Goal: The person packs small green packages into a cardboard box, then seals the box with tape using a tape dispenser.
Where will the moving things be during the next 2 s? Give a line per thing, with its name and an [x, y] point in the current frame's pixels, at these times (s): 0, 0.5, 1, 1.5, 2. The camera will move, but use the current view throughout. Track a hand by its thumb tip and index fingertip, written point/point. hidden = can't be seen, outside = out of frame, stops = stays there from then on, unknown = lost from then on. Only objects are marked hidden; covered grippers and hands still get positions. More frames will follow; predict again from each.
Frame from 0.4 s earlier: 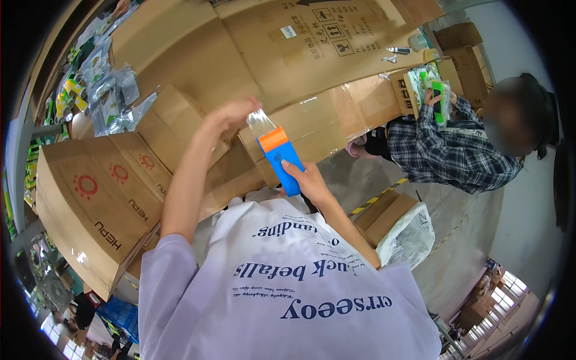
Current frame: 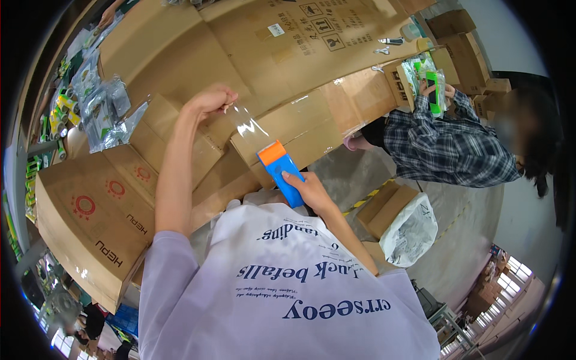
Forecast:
left hand: [239, 97]/[229, 104] [250, 115]/[241, 109] [250, 117]/[240, 109] [258, 150]/[260, 120] [257, 164]/[253, 157]
right hand: [284, 173]/[285, 184] [288, 176]/[290, 190] [286, 181]/[287, 189] [293, 181]/[295, 191] [288, 182]/[290, 191]

